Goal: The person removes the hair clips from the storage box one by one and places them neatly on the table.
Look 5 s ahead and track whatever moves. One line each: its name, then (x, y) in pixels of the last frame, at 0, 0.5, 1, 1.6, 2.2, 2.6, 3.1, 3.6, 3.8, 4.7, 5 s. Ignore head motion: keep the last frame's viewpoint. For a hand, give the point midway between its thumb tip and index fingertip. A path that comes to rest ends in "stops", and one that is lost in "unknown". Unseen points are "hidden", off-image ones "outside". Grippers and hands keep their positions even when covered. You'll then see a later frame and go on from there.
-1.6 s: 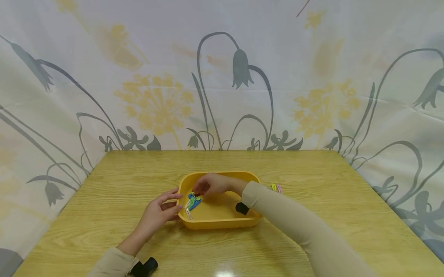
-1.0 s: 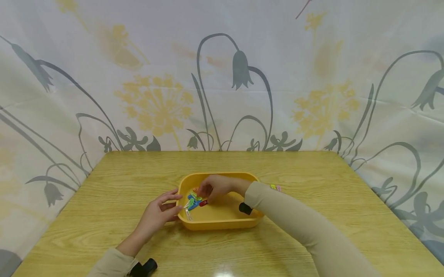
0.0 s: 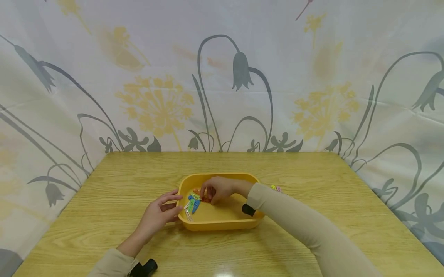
red hair clip: (206, 200) (208, 186) (219, 173) (234, 168) (250, 166) (260, 166) (267, 171) (273, 175) (276, 176) (285, 184) (285, 187)
right hand: (209, 200) (210, 186) (221, 175) (236, 169) (251, 168) (261, 168) (268, 172) (274, 176) (276, 176) (286, 183) (286, 187)

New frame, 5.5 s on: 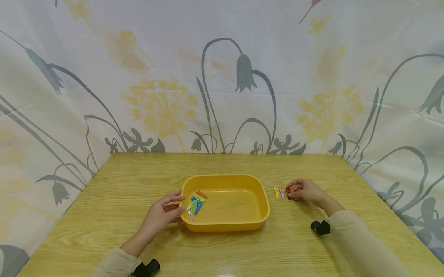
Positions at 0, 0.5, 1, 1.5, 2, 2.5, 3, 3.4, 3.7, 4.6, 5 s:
right hand: (288, 190) (288, 190) (285, 179) (273, 171) (260, 167) (241, 167) (225, 172) (214, 181) (208, 188) (208, 197) (207, 198)

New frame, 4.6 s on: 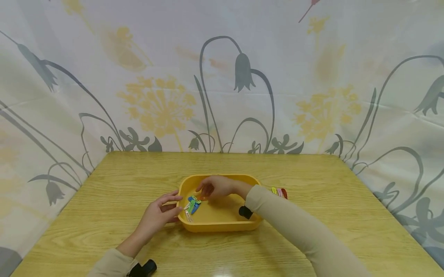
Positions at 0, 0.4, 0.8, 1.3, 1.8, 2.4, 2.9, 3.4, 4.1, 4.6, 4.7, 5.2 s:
orange hair clip: (201, 195) (202, 197) (203, 198) (203, 197) (205, 189) (216, 174) (231, 171) (243, 171) (266, 177) (280, 183) (282, 184) (289, 191)
right hand: (205, 197) (205, 198) (205, 197) (206, 197) (208, 189) (219, 174) (232, 171) (243, 171) (267, 175) (281, 181) (283, 182) (289, 188)

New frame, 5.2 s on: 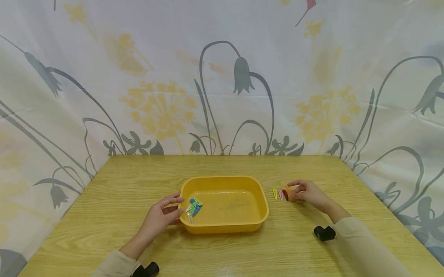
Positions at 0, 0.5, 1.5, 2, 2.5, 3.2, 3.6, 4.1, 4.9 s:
right hand: (290, 189) (291, 192) (289, 179) (276, 171) (260, 166) (240, 165) (227, 168) (215, 178) (199, 197)

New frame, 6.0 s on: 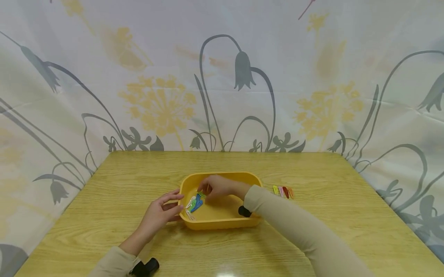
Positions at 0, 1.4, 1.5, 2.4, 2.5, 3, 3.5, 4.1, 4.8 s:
light green hair clip: (202, 195) (202, 184) (202, 183) (221, 174) (224, 173) (242, 169) (259, 171) (275, 175) (292, 183)
right hand: (204, 196) (204, 185) (204, 183) (222, 174) (226, 173) (242, 169) (259, 171) (275, 174) (292, 181)

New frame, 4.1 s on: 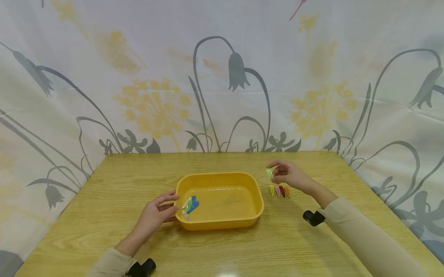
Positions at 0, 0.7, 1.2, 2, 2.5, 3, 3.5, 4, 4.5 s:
light green hair clip: (270, 174) (287, 182) (292, 187) (292, 191) (292, 193) (292, 193) (292, 193) (292, 193) hidden
right hand: (270, 173) (288, 180) (292, 185) (293, 189) (292, 184) (283, 175) (269, 170) (254, 169) (241, 168)

